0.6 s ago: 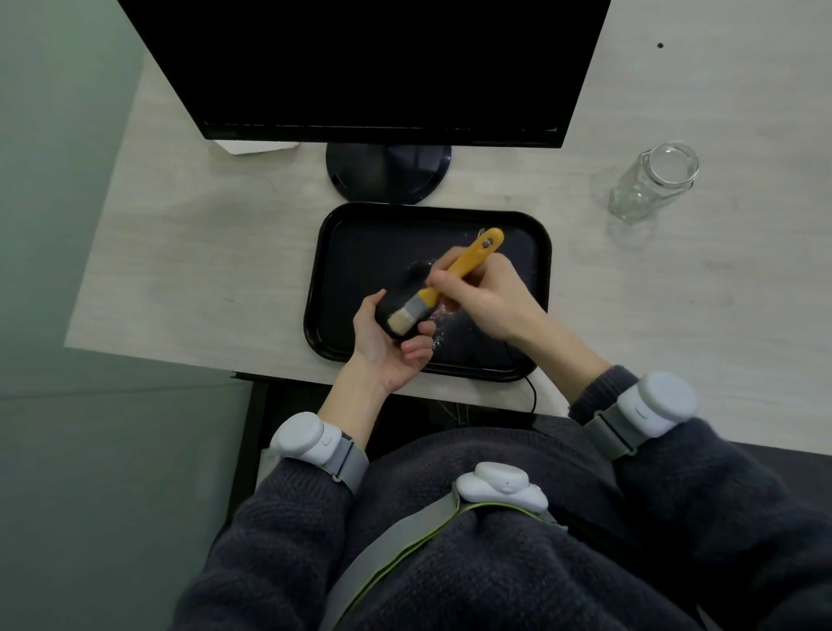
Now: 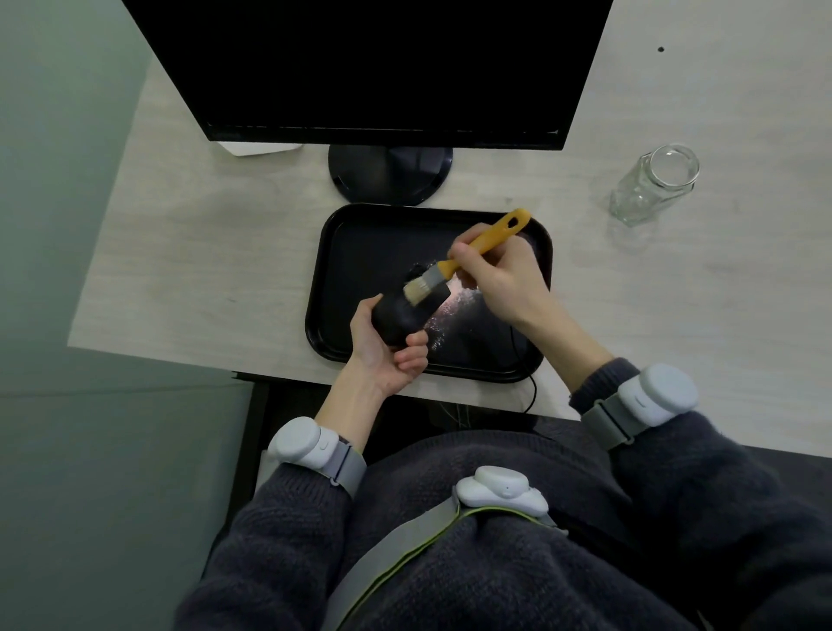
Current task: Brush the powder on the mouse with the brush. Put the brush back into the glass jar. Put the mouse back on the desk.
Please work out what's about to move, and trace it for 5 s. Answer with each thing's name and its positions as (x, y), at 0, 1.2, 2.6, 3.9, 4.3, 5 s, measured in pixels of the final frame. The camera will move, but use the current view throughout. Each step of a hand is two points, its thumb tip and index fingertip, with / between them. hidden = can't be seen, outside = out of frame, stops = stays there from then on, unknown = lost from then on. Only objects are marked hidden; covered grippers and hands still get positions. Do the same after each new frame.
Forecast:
yellow-handled brush: (465, 256) (464, 243) (653, 154) (697, 171) stops
black wired mouse: (410, 310) (415, 305) (535, 263) (623, 266) (631, 272) (643, 299)
left hand: (385, 297)/(418, 326) (396, 294)/(434, 317) (516, 244)/(551, 280) (613, 248)/(628, 287) (622, 254)/(641, 292) (625, 298)/(655, 305)
right hand: (456, 245)/(452, 257) (450, 233)/(448, 247) (646, 134)/(632, 152) (702, 169)/(695, 181) (708, 186)/(704, 195) (694, 298)/(687, 312)

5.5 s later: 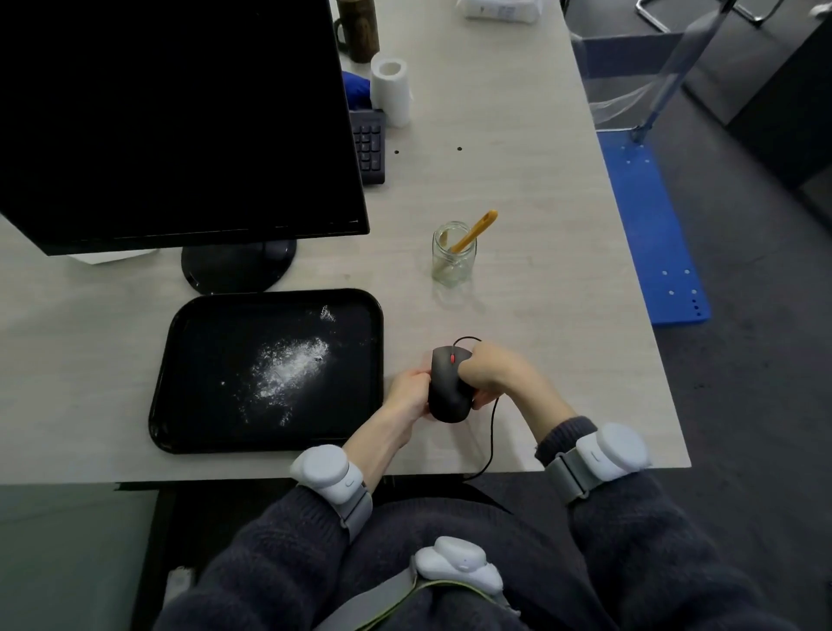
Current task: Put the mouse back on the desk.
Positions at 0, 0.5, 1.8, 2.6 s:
left hand: (431, 383)/(447, 381) (425, 384)/(432, 379) (426, 384)/(433, 378) (425, 361)/(425, 362)
right hand: (471, 368)/(468, 383) (472, 378)/(468, 390) (473, 375)/(470, 383) (448, 347)/(453, 354)

